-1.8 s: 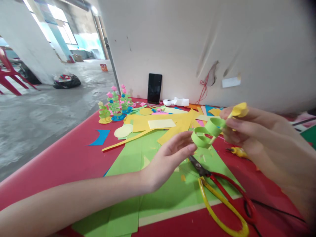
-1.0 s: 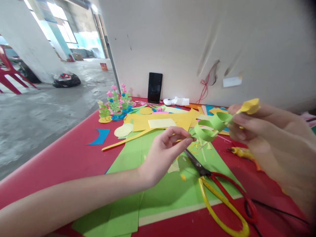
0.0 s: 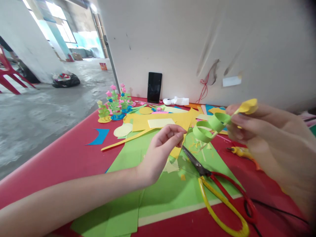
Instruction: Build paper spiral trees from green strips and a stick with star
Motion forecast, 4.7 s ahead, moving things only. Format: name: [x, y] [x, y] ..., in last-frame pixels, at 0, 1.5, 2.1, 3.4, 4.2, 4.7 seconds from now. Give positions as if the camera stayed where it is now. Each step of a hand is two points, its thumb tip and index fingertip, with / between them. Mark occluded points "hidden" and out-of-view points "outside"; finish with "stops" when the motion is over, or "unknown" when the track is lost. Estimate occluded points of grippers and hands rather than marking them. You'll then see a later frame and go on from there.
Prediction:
green paper spiral tree on a stick with yellow star: [214, 126] [201, 131] [197, 137] [209, 130] [208, 128] [210, 127]
left hand: [183, 132]/[186, 134] [196, 147]/[193, 145] [200, 154]/[197, 153] [195, 152]/[199, 145] [171, 124]/[182, 127] [174, 131]/[181, 131]
right hand: [232, 117]/[229, 112] [218, 122]/[218, 123] [209, 127]/[208, 128] [223, 118]/[221, 119] [219, 122]/[218, 119] [219, 119]/[219, 116]

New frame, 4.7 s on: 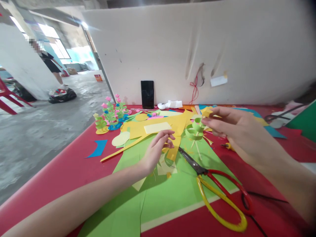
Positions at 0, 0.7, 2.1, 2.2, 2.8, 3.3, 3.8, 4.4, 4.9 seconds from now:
green paper spiral tree on a stick with yellow star: [197, 128] [193, 131] [192, 134] [192, 134] [185, 141] [173, 170] [177, 189] [177, 189] [186, 175]
pale yellow paper circle: [119, 140] [119, 140] [120, 141] [119, 140] [175, 190] [174, 196] stops
left hand: [167, 135]/[175, 134] [171, 141]/[178, 138] [123, 139]/[124, 136] [119, 128]/[120, 128] [171, 198]/[170, 200] [147, 191]/[146, 208] [155, 206]/[146, 222] [165, 222]/[170, 214] [173, 215]/[176, 220]
right hand: [204, 120]/[204, 117] [201, 123]/[201, 120] [201, 122]/[199, 120] [202, 122]/[200, 118] [192, 131]/[192, 129] [177, 164]/[177, 157] [182, 181]/[183, 175] [184, 183]/[186, 178] [193, 165]/[195, 161]

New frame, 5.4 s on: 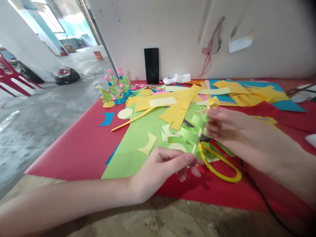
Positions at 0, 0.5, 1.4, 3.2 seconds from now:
green paper spiral tree on a stick with yellow star: [196, 130] [193, 131] [200, 127] [202, 132]
left hand: [194, 155]/[201, 176] [193, 159]/[204, 174] [186, 165]/[189, 161] [185, 157]/[183, 160]
right hand: [212, 114]/[210, 117] [209, 119]/[211, 122] [215, 112]/[217, 113] unknown

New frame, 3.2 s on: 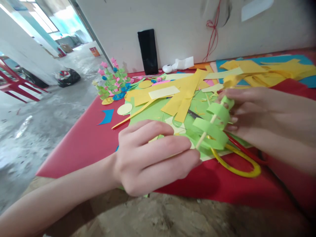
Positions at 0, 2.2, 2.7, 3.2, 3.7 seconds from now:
green paper spiral tree on a stick with yellow star: [214, 122] [215, 103] stops
left hand: [193, 155]/[190, 160] [184, 129]/[187, 131] [185, 134]/[190, 134] stops

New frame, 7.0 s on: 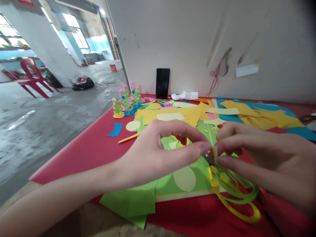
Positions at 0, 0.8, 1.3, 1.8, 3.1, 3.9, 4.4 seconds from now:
green paper spiral tree on a stick with yellow star: [235, 179] [225, 174] [226, 175] [226, 176] [223, 175] [222, 172] [223, 172]
left hand: [209, 145]/[211, 152] [197, 151]/[206, 154] [197, 153]/[207, 156] [203, 152]/[204, 161] [209, 151]/[207, 162] [210, 149]/[215, 151] [213, 150]/[216, 153]
right hand: [214, 160]/[217, 159] [210, 158]/[212, 158] [211, 159]/[214, 160] [211, 160]/[209, 163] [213, 161]/[209, 167] [210, 152]/[213, 153] [212, 155]/[212, 155]

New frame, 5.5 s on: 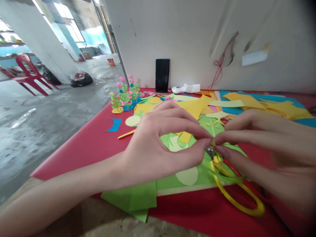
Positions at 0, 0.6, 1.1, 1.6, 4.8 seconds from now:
green paper spiral tree on a stick with yellow star: [227, 165] [228, 164] [227, 165] [226, 161] [207, 163]
left hand: [208, 139]/[216, 143] [204, 142]/[207, 146] [205, 142]/[207, 144] [200, 141]/[201, 145] [210, 141]/[210, 142]
right hand: [218, 151]/[215, 147] [217, 149]/[216, 150] [216, 147]/[213, 149] [214, 145]/[210, 148] unknown

